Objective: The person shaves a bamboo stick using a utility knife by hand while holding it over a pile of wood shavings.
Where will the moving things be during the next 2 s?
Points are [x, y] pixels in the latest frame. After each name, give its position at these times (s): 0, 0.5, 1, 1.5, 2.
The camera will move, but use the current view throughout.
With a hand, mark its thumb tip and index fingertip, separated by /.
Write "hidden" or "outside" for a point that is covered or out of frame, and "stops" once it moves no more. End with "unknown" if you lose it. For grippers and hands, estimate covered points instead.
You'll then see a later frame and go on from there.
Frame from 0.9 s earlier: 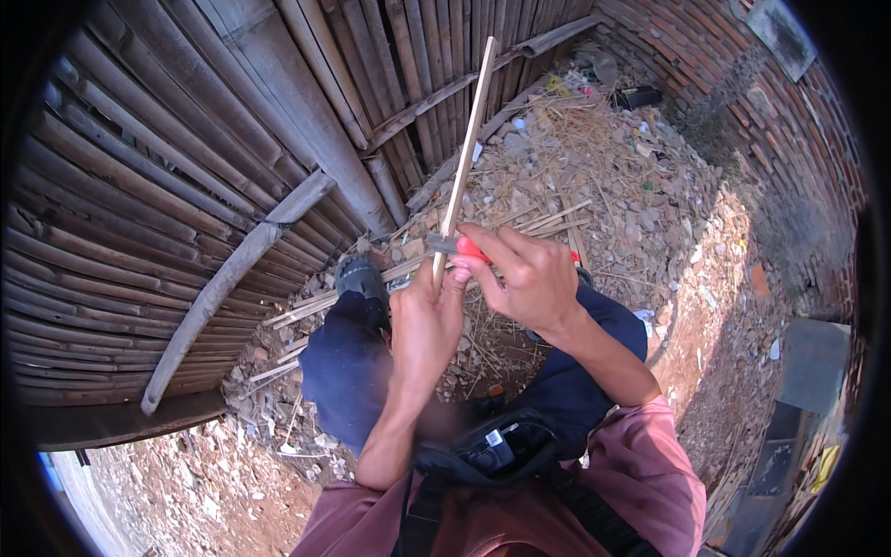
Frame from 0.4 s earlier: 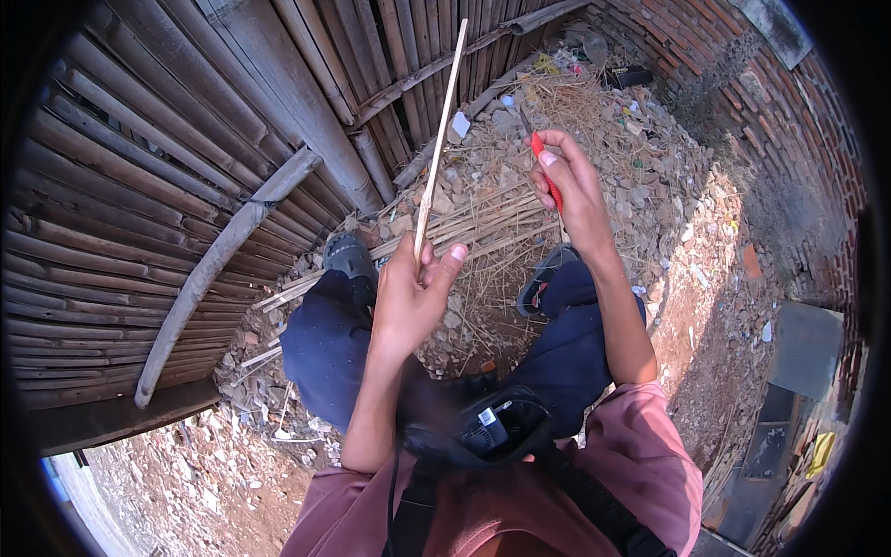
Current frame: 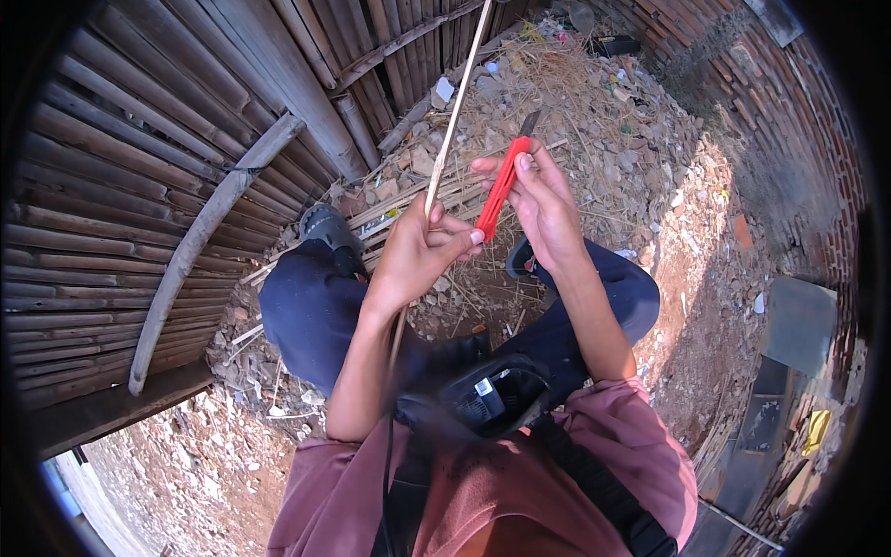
thin bamboo stick: [436, 178] [415, 178] [383, 180] [386, 179] [391, 176]
red utility knife: [504, 181] [455, 184] [419, 182] [421, 184] [428, 183]
left hand: [477, 233]/[437, 219] [453, 230]/[422, 222] [423, 226]/[402, 222] [423, 227]/[395, 227] [429, 227]/[405, 222]
right hand: [522, 153]/[504, 149] [510, 211]/[505, 181] [525, 331]/[515, 324] [532, 331]/[522, 324] [804, 269]/[840, 180]

